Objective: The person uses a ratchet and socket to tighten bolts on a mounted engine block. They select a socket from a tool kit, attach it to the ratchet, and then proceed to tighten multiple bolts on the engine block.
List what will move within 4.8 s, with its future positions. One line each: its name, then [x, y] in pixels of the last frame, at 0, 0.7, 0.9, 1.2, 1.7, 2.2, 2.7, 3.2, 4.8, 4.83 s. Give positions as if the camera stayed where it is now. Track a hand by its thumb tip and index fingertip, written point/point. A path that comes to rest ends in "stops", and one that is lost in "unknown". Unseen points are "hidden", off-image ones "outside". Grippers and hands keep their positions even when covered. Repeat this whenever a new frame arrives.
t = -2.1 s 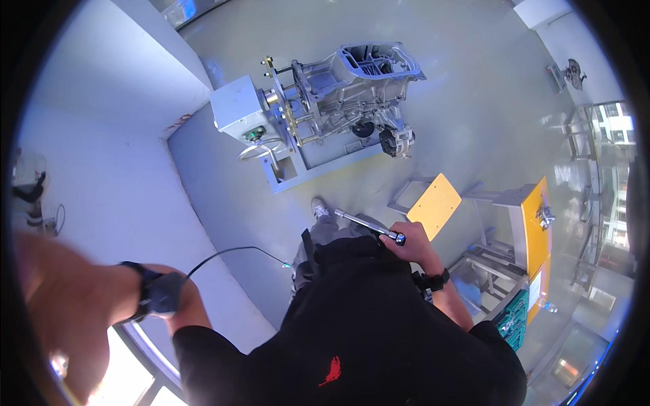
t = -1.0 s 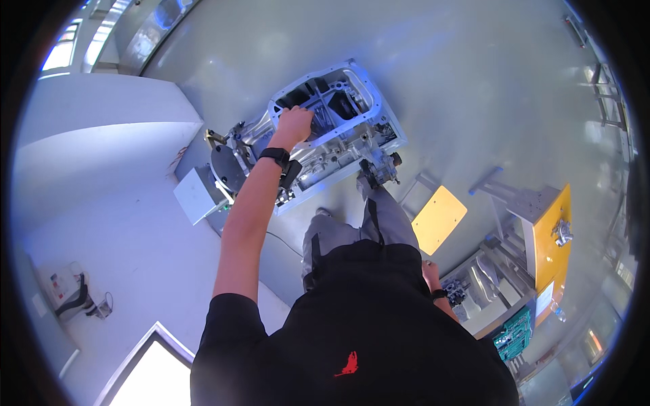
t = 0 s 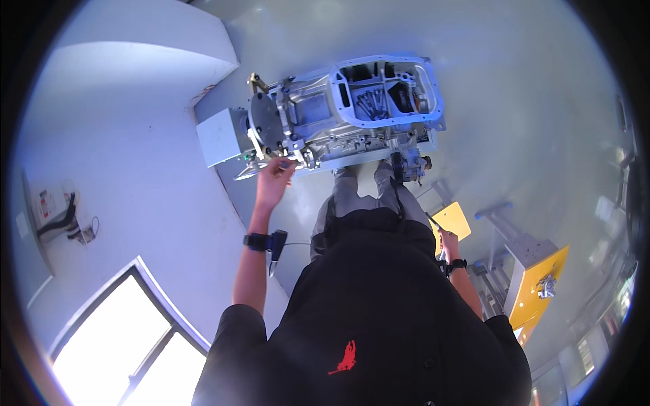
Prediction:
steel bolt: [294, 164] [329, 142] [333, 138] [333, 143] hidden hidden hidden hidden hidden hidden
steel bolt: hidden hidden hidden hidden hidden hidden [366, 96] [351, 152] hidden hidden
left hand: [296, 163]/[294, 159] [336, 141]/[335, 137] [338, 136]/[334, 134] [341, 141]/[336, 136] [362, 98]/[363, 92] [352, 95]/[353, 92] [361, 101]/[363, 93] [353, 152]/[353, 145] [368, 117]/[371, 115] [369, 109]/[372, 107]
right hand: [440, 228]/[443, 235] [436, 226]/[438, 233] [440, 241]/[441, 245] [438, 240]/[438, 246] [436, 239]/[433, 245] [436, 239]/[432, 247] [443, 227]/[442, 235] [439, 231]/[437, 237] [438, 225]/[437, 230] [438, 225]/[437, 230]

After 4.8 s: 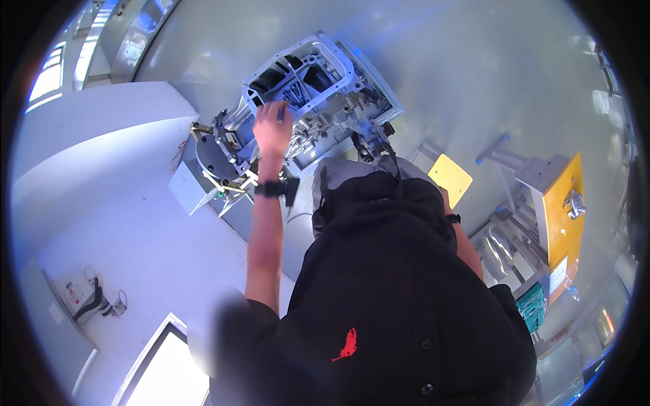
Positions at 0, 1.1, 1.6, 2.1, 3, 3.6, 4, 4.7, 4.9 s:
steel bolt: hidden [263, 116] [303, 144] [299, 137] [307, 133] [312, 124] [323, 121] [205, 135] [202, 116]
left hand: [287, 106]/[288, 103] [266, 119]/[262, 110] [310, 148]/[307, 140] [308, 130]/[301, 128] [317, 126]/[313, 122] [322, 120]/[321, 115] [333, 117]/[332, 113] [205, 135]/[208, 129] [200, 114]/[204, 110]

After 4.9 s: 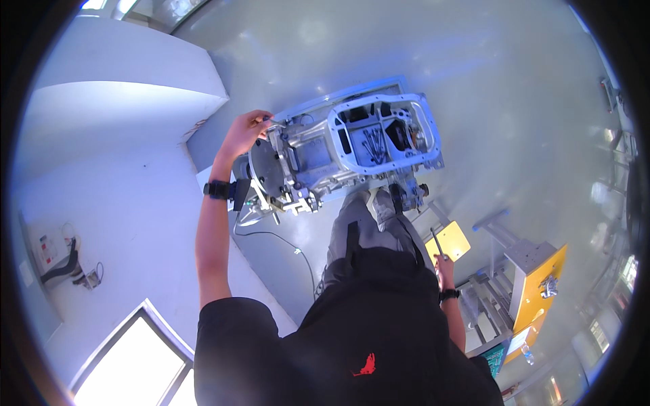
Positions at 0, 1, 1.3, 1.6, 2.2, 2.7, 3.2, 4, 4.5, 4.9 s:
chrome ratchet wrench with extension and socket: [440, 251] [426, 289] [426, 284] [428, 278] [434, 259] hidden hidden hidden hidden hidden
steel bolt: [273, 122] [305, 128] [309, 128] [285, 129] [330, 206] [353, 185] [356, 182] hidden hidden hidden
steel bolt: hidden hidden hidden hidden hidden hidden hidden hidden [357, 151] [383, 187]
left hand: [273, 119]/[276, 115] [301, 129]/[306, 126] [305, 128]/[312, 121] [288, 126]/[290, 121] [340, 202]/[340, 196] [358, 180]/[357, 176] [363, 179]/[361, 177] [371, 134]/[369, 131] [368, 152]/[366, 149] [387, 192]/[386, 191]
right hand: [437, 255]/[438, 258] [427, 296]/[430, 296] [424, 290]/[428, 291] [428, 283]/[434, 285] [433, 264]/[434, 268] [444, 286]/[446, 285] [438, 282]/[440, 279] unknown

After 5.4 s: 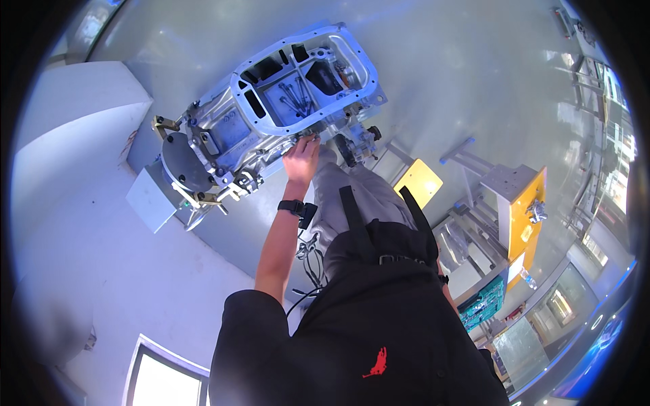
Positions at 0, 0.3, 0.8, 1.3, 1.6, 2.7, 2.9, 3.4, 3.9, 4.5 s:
chrome ratchet wrench with extension and socket: hidden hidden hidden hidden hidden [498, 158] [496, 158] [483, 113] [462, 66] outside
steel bolt: hidden hidden hidden hidden [313, 138] [338, 126] [339, 127] hidden hidden hidden
steel bolt: hidden hidden hidden hidden hidden hidden hidden hidden [286, 102] [382, 82]
left hand: [318, 141]/[318, 140] [316, 141]/[317, 135] [309, 99]/[307, 94] [308, 106]/[304, 98] [320, 135]/[314, 125] [342, 117]/[336, 117] [343, 119]/[337, 116] [314, 90]/[308, 85] [290, 99]/[280, 98] [388, 79]/[370, 73]

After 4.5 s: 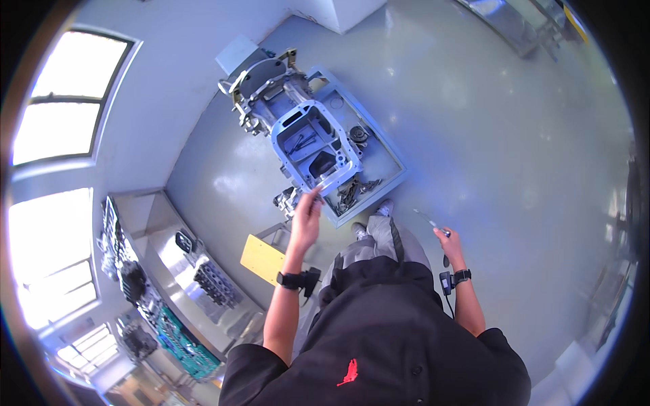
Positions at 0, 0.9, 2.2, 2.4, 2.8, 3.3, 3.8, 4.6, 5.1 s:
chrome ratchet wrench with extension and socket: [439, 228] [446, 185] [412, 137] [409, 142] [405, 143] [384, 144] [425, 102] [429, 82] [440, 62]
steel bolt: hidden hidden hidden hidden hidden hidden hidden [334, 156] [362, 153]
left hand: [319, 201]/[321, 189] [396, 196]/[395, 207] [369, 133]/[375, 141] [366, 140]/[373, 146] [368, 142]/[371, 145] [320, 150]/[319, 145] [312, 150]/[311, 146] [337, 147]/[333, 144] [361, 148]/[359, 146]
right hand: [437, 229]/[441, 237] [452, 187]/[457, 186] [418, 143]/[419, 134] [413, 143]/[414, 135] [412, 147]/[411, 138] [389, 147]/[393, 136] [426, 108]/[429, 103] [432, 84]/[438, 83] [439, 64]/[447, 64]

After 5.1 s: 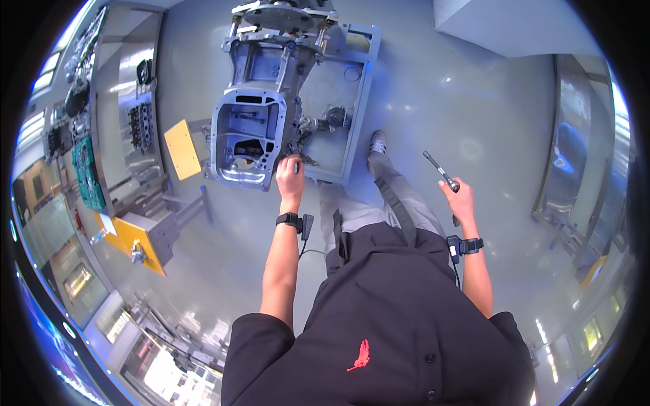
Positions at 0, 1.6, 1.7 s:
steel bolt: [297, 166] [317, 150] [318, 147]
left hand: [301, 160]/[300, 159] [315, 158]/[314, 151] [317, 156]/[315, 149]
right hand: [444, 181]/[450, 187] [456, 185]/[462, 188] [458, 183]/[463, 186]

